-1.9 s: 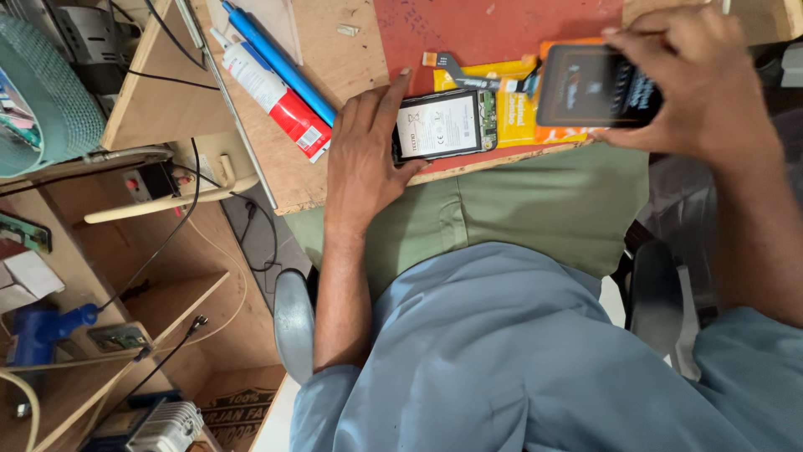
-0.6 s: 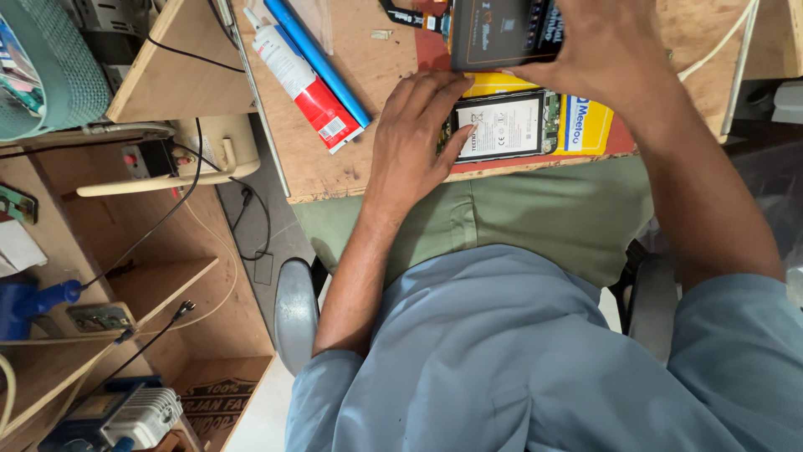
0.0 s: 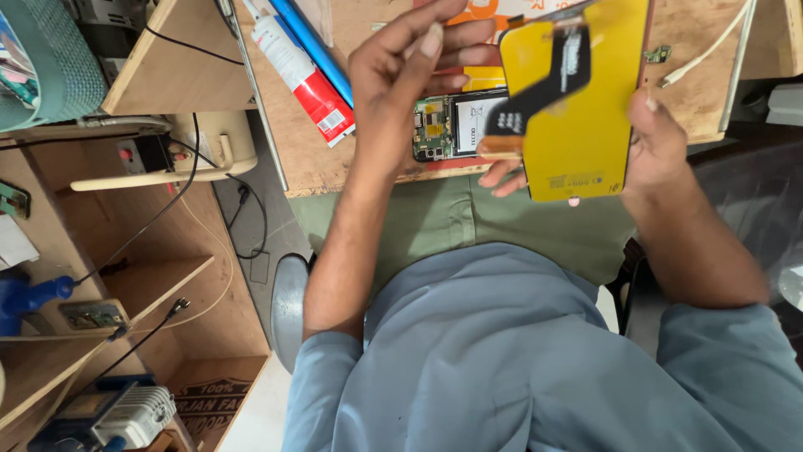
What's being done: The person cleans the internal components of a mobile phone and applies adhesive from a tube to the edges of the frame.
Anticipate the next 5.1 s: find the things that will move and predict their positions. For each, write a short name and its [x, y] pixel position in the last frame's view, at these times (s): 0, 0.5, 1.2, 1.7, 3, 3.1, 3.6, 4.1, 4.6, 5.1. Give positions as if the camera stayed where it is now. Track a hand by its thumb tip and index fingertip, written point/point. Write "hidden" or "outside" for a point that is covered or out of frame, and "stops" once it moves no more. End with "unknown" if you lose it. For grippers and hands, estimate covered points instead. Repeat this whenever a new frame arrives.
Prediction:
yellow-backed phone display with flex cable: [575, 100] [544, 135] [531, 143] [541, 123] [642, 86] [621, 91] [591, 106] [592, 113] [566, 119] [542, 113]
opened phone frame with battery: [467, 128] [467, 128] [467, 128] [467, 128] [443, 2] [404, 14] stops
yellow Meetoo envelope: [492, 78] [492, 78] [492, 78] [492, 78] [492, 78] [492, 78] [492, 78] [492, 78] [492, 78] [538, 99]
left hand: [433, 36]/[459, 8] [503, 64]/[507, 72] [510, 83]/[509, 77] [503, 85]/[500, 75] [459, 9]/[431, 5] [493, 25]/[480, 26] [546, 67]/[552, 60] [547, 80]/[546, 76] [495, 120]/[476, 95] [492, 158]/[497, 63]
right hand: [650, 99]/[527, 55] [595, 123]/[495, 108] [580, 134]/[494, 112] [570, 153]/[560, 132] [654, 113]/[656, 84] [634, 124]/[635, 95] [606, 135]/[604, 102] [600, 142]/[591, 96] [595, 124]/[587, 88] [551, 157]/[547, 86]

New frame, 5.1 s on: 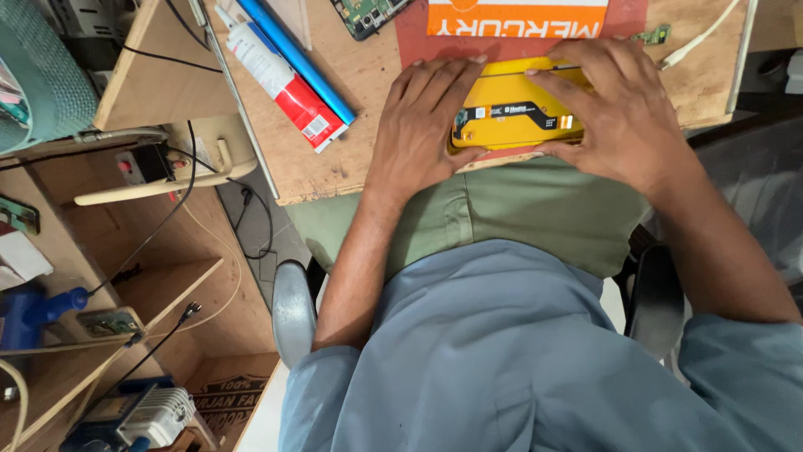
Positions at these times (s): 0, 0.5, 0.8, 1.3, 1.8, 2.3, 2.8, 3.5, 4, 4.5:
small metal scalpel blade: hidden hidden hidden hidden hidden hidden hidden [515, 120] [502, 142] [504, 136]
left hand: [482, 155]/[478, 57] [474, 145]/[451, 71] [429, 109]/[429, 80] [455, 114]/[492, 83] [473, 80]/[496, 55] [462, 160]/[459, 78] [468, 164]/[467, 134] [451, 154]/[453, 145] stops
right hand: [544, 149]/[533, 77] [599, 74]/outside [575, 85]/[576, 31] [600, 101]/[603, 75] [640, 122]/[637, 124] [513, 135]/[519, 106] [518, 148]/[498, 131] [525, 118]/[529, 112] [513, 137]/[517, 136] [512, 133]/[515, 130]

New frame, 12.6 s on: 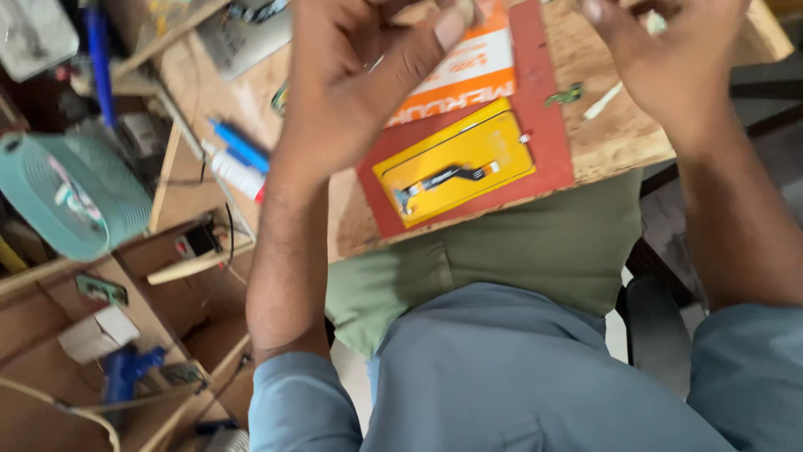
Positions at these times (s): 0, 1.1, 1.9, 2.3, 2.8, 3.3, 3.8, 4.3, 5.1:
small metal scalpel blade: hidden [445, 237] [436, 217] [408, 201] [408, 196] stops
left hand: [447, 25]/[448, 14] [386, 300]/[361, 242] [394, 263]/[380, 226] [394, 263]/[383, 229] [393, 263]/[382, 227] [392, 262]/[381, 226] [391, 260]/[381, 226] [390, 256]/[378, 217] [382, 249]/[385, 219]

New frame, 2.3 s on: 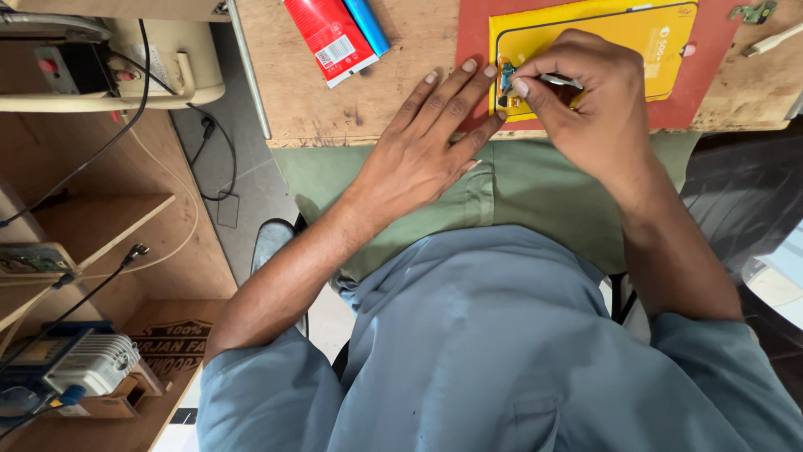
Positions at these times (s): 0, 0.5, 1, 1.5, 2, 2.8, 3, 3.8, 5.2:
small metal scalpel blade: [556, 80] [547, 78] [548, 77] [550, 77] [549, 79] [550, 77] [551, 77] [551, 81] [571, 71]
left hand: [473, 167]/[498, 111] [469, 167]/[493, 109] [468, 166]/[493, 108] [469, 162]/[494, 108] [468, 157]/[501, 92] [466, 144]/[500, 101] [466, 145]/[501, 100] [467, 146]/[501, 100] [466, 145]/[502, 88]
right hand: [522, 82]/[525, 80] [520, 81]/[524, 81] [517, 83]/[526, 81] [520, 82]/[528, 81] [517, 82]/[526, 82] [517, 82]/[525, 81] [516, 83]/[526, 81] [519, 89]/[527, 83] [543, 64]/[549, 55]

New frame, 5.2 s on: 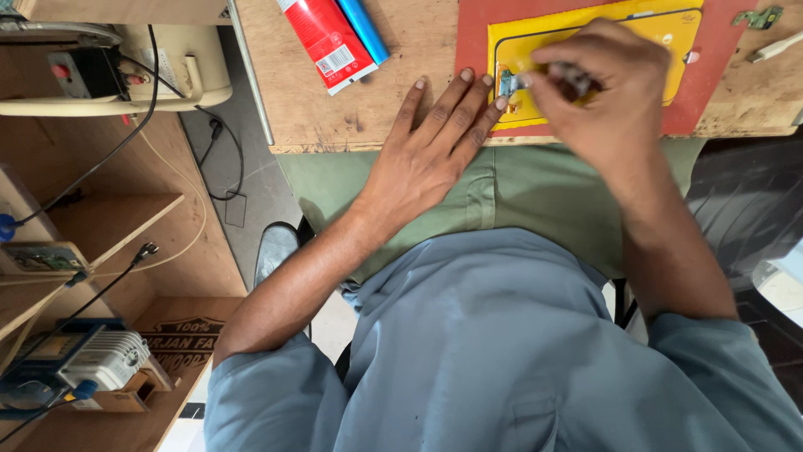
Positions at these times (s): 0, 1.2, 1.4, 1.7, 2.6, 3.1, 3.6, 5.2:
small metal scalpel blade: [567, 78] hidden hidden hidden hidden hidden hidden outside
left hand: [464, 149]/[499, 95] [467, 151]/[500, 93] [466, 152]/[499, 94] [471, 147]/[497, 98] [454, 160]/[480, 110] [462, 159]/[475, 118] [454, 154]/[477, 105] [467, 134]/[471, 14]
right hand: [540, 71]/[545, 62] [527, 76]/[564, 41] [541, 69]/[571, 29] [551, 61]/[581, 22] [495, 74]/[520, 44] [505, 67]/[519, 35] outside unknown

